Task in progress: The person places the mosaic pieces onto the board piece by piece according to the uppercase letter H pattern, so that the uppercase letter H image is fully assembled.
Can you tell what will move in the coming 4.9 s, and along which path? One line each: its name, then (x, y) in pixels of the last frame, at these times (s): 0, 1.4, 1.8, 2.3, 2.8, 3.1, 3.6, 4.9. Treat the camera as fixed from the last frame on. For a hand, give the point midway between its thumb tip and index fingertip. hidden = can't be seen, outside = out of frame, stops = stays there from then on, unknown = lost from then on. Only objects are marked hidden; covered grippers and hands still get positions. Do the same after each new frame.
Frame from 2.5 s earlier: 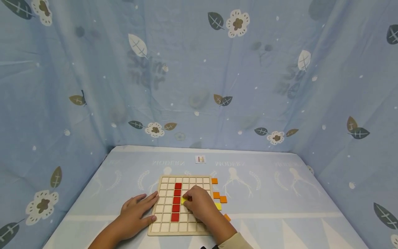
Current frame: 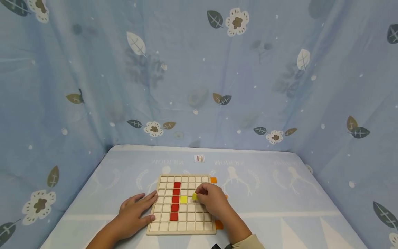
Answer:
orange square tile: (224, 198) (224, 198) (224, 198) (224, 198) (224, 198) (225, 199) (211, 184) (199, 185)
right hand: (195, 195) (189, 202) (185, 203) (189, 197) (221, 199) (224, 201) (210, 184) (197, 184)

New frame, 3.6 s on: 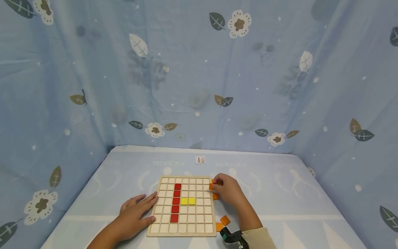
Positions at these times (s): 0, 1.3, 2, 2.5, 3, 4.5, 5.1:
orange square tile: (212, 186) (200, 186) stops
orange square tile: (214, 181) (214, 181) (214, 181) (215, 183) (200, 190) (200, 195) (200, 194)
right hand: (211, 186) (197, 186) (210, 180) (214, 183) (200, 190) (197, 191) (213, 200)

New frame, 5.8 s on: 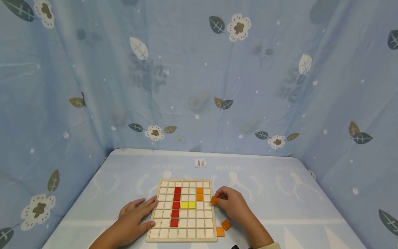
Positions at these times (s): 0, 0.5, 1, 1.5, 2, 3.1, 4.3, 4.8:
orange square tile: (215, 201) (201, 203) stops
orange square tile: (226, 225) (226, 225) (226, 225) (226, 225) (226, 225) (227, 224) (200, 212) (200, 214)
right hand: (213, 201) (198, 203) (198, 206) (197, 207) (208, 211) (222, 228) (197, 211) (195, 216)

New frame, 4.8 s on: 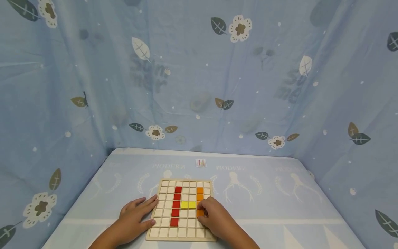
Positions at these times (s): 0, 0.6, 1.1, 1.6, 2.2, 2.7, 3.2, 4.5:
orange square tile: (220, 232) (220, 232) (220, 232) (220, 232) (223, 231) (205, 223) (200, 218) (200, 223)
right hand: (195, 216) (195, 217) (202, 215) (223, 235) (224, 233) (205, 225) (198, 218) (195, 227)

